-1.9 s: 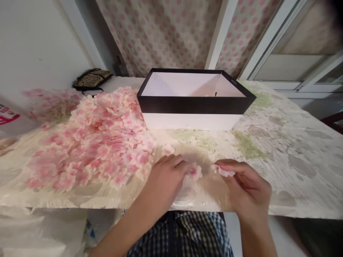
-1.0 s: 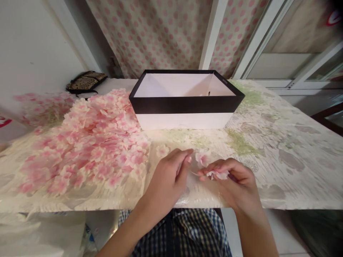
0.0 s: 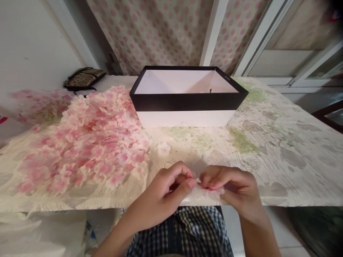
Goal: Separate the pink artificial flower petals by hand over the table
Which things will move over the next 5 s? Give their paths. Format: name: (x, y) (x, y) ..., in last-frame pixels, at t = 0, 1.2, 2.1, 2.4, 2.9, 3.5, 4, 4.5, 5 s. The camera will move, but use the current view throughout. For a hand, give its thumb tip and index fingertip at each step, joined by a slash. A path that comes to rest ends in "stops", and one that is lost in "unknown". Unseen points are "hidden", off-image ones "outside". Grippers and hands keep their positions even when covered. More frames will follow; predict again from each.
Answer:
pink blossom sprig with thin stem: (196, 181) (202, 199) (198, 156) (195, 157) (188, 164) stops
pale pink flower petal piece: (215, 190) (208, 208) hidden hidden hidden hidden hidden hidden hidden
pale pink flower petal piece: (163, 148) (163, 148) (163, 148) (163, 148) (163, 148) (163, 148) (164, 153) (166, 157) (173, 158)
left hand: (194, 180)/(191, 189) (196, 201)/(202, 211) (186, 166)/(196, 163) (181, 162)/(192, 157) (154, 173)/(158, 167) (166, 170)/(176, 168) (160, 150)/(163, 136) (164, 154)/(168, 155) (170, 156)/(172, 157)
right hand: (211, 191)/(213, 192) (205, 205)/(207, 209) (228, 162)/(225, 158) (235, 161)/(224, 156) (241, 160)/(239, 155) (244, 151)/(240, 148) (252, 156)/(256, 162) (251, 151)/(241, 147) (225, 160)/(218, 161)

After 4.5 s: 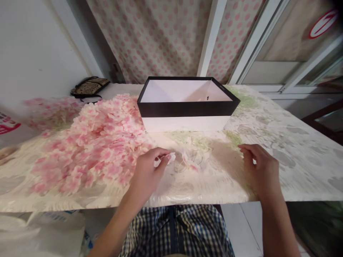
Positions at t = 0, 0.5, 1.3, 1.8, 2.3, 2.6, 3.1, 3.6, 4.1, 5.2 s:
pink blossom sprig with thin stem: (189, 162) (189, 162) (189, 162) (189, 162) (189, 162) (189, 162) (189, 162) (189, 162) (189, 162) (192, 151)
pale pink flower petal piece: (169, 158) (177, 158) (180, 162) (183, 164) (211, 158) (208, 158) (203, 164) (181, 183) (187, 185) (222, 171)
pink flower petal piece: hidden hidden hidden hidden (143, 161) (145, 160) (148, 161) (179, 189) hidden hidden
left hand: (168, 155)/(171, 156) (173, 157)/(175, 158) (175, 165)/(179, 162) (178, 168)/(184, 167) (140, 163)/(144, 154) (140, 159)/(145, 157) (144, 164)/(152, 168) (166, 180)/(181, 185) (172, 188)/(188, 188) (187, 156)/(189, 160)
right hand: (246, 151)/(237, 149) (222, 159)/(216, 160) (187, 167)/(180, 170) (184, 167)/(185, 171) (212, 159)/(210, 156) (207, 159)/(208, 155) (205, 165)/(203, 167) (185, 186)/(181, 191) (190, 187)/(184, 182) (220, 172)/(220, 169)

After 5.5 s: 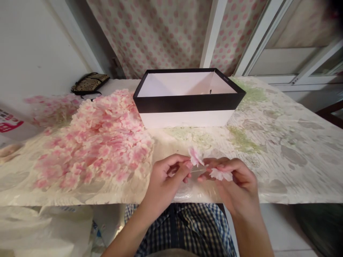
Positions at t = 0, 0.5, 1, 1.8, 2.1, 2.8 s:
pink blossom sprig with thin stem: (195, 158) (199, 157) (181, 219) (188, 219) hidden hidden
pale pink flower petal piece: (221, 174) (218, 174) (236, 196) (203, 219) (207, 230) hidden
left hand: (192, 161)/(193, 171) (184, 175)/(192, 160) (194, 190)/(202, 189) (186, 212)/(188, 223) (190, 229)/(192, 228) (128, 162)/(134, 151)
right hand: (218, 174)/(223, 172) (214, 174)/(217, 173) (229, 194)/(234, 193) (203, 207)/(202, 221) (203, 213)/(208, 229) (211, 107)/(210, 66)

